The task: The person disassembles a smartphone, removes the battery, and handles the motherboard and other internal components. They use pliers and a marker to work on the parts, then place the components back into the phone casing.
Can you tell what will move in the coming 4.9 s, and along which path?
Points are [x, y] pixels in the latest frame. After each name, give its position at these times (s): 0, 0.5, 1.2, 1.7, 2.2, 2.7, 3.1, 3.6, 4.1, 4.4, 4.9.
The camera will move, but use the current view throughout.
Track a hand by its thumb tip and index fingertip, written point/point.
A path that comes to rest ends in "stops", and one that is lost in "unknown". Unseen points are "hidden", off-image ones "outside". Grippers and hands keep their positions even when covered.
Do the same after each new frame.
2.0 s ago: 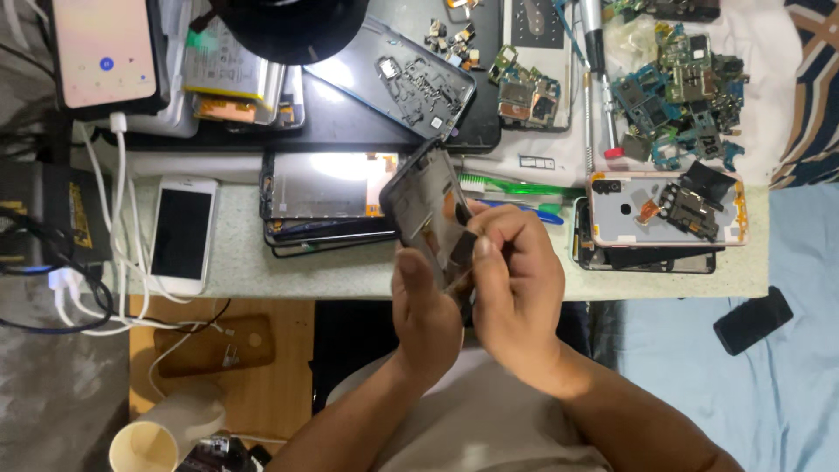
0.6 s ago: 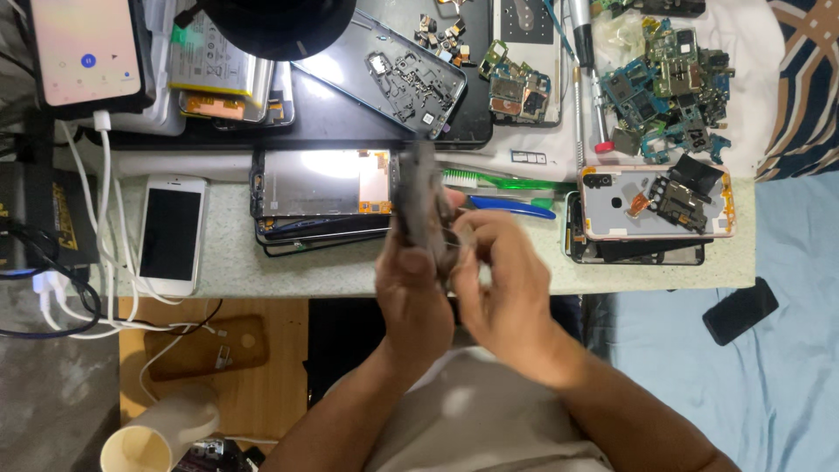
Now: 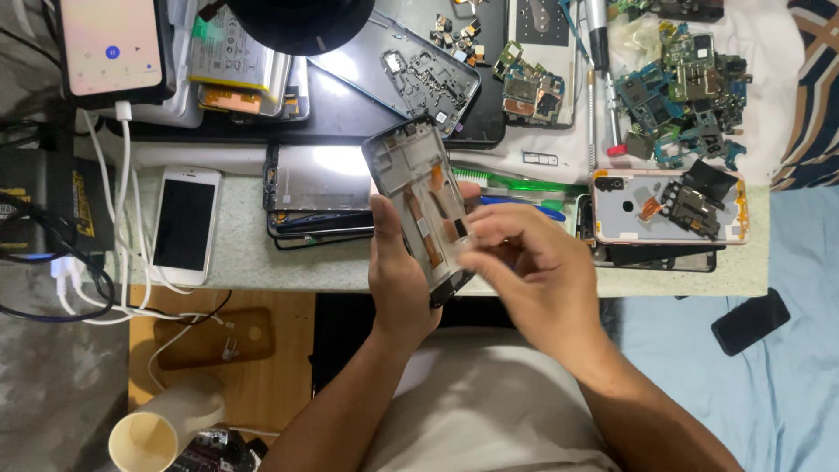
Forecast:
phone screen and frame with orange flex cable: [419, 210] [433, 205] [413, 238] stops
clear adhesive film: [467, 246] [474, 253] [789, 146] [679, 222] [683, 217] [683, 217] [683, 217] hidden hidden hidden hidden
crumpled pale yellowish plastic film: [633, 39] [633, 39] [633, 39] [633, 39] [633, 39] [657, 19] [726, 83] [672, 211] stops
green motherboard with metal shields and white label: [692, 67] [692, 67] [692, 67] [692, 67] [692, 67] [692, 67] [692, 67] [692, 67] [697, 80] [700, 84] [705, 45]
left hand: [370, 204]/[442, 177] [412, 234]/[455, 193] [370, 238]/[433, 212] stops
right hand: [468, 257]/[476, 229] [470, 246]/[483, 243] [794, 149]/[813, 143] [733, 240]/[694, 223] [714, 108]/[715, 104] [677, 14]/[684, 16] [756, 84]/[759, 79] [704, 205]/[725, 177] [671, 79]/[706, 40] [694, 85]/[737, 62] [683, 62]/[696, 37]

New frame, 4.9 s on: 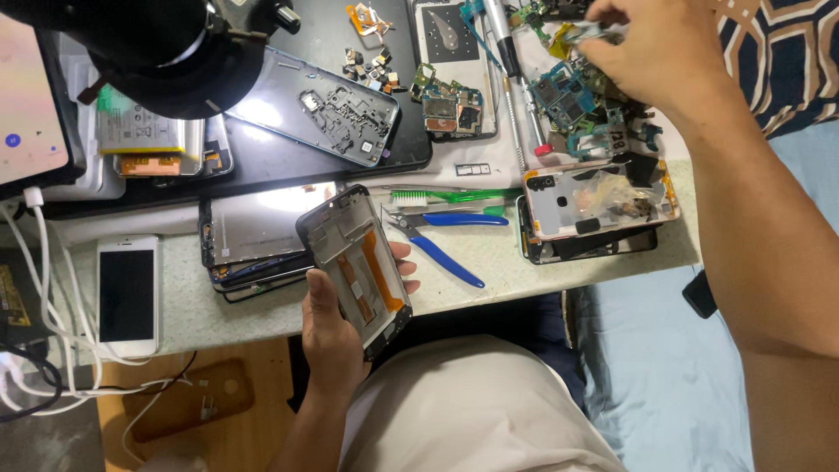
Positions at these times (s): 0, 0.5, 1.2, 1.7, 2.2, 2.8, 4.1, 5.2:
phone screen and frame with orange flex cable: [355, 269] [355, 268] [357, 269] [355, 269] [357, 268] [360, 266] [394, 244] [369, 230]
piece of yellow tape: [561, 41] [561, 41] [564, 23] [566, 8] [612, 20] [630, 201] [622, 209] [622, 209]
green motherboard with metal shields and white label: [600, 34] [602, 58] [605, 95] stops
left hand: [311, 279]/[379, 240] [312, 279]/[378, 238] [314, 280]/[380, 239] [314, 278]/[379, 237] [311, 276]/[380, 238] [309, 268]/[389, 236] [343, 235]/[408, 228] [316, 251]/[391, 196]
right hand: [592, 49]/[600, 24] [559, 58]/[580, 25] [596, 35]/[597, 7] [599, 26]/[601, 16] [649, 33]/[648, 26] [670, 211]/[657, 185] [411, 270]/[405, 264] [404, 334]/[399, 288]

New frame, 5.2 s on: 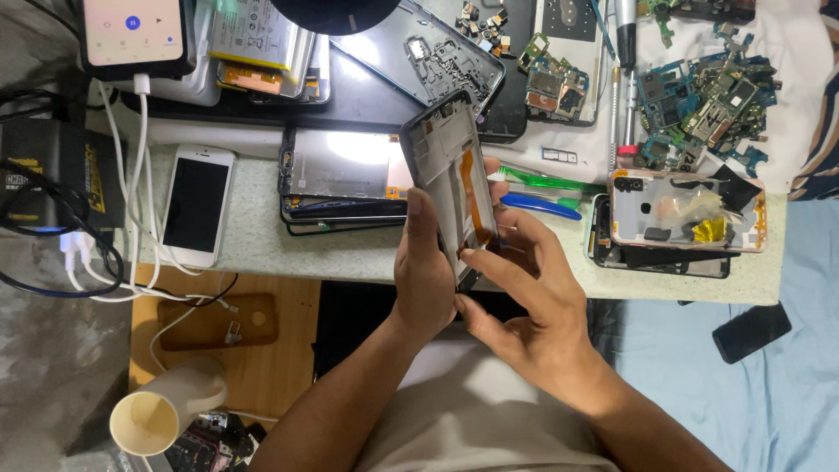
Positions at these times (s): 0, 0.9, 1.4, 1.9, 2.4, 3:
phone screen and frame with orange flex cable: [454, 190] [440, 227] [486, 276] [458, 289] stops
left hand: [404, 197]/[478, 162] [463, 315]/[440, 236] [496, 340]/[493, 285] [437, 268]/[467, 250] [432, 257]/[468, 242] [448, 271]/[470, 254]
right hand: [461, 302]/[470, 254] [503, 297]/[529, 201] [528, 312]/[539, 210] [484, 268]/[515, 211] [481, 261]/[514, 205] [483, 270]/[510, 208]

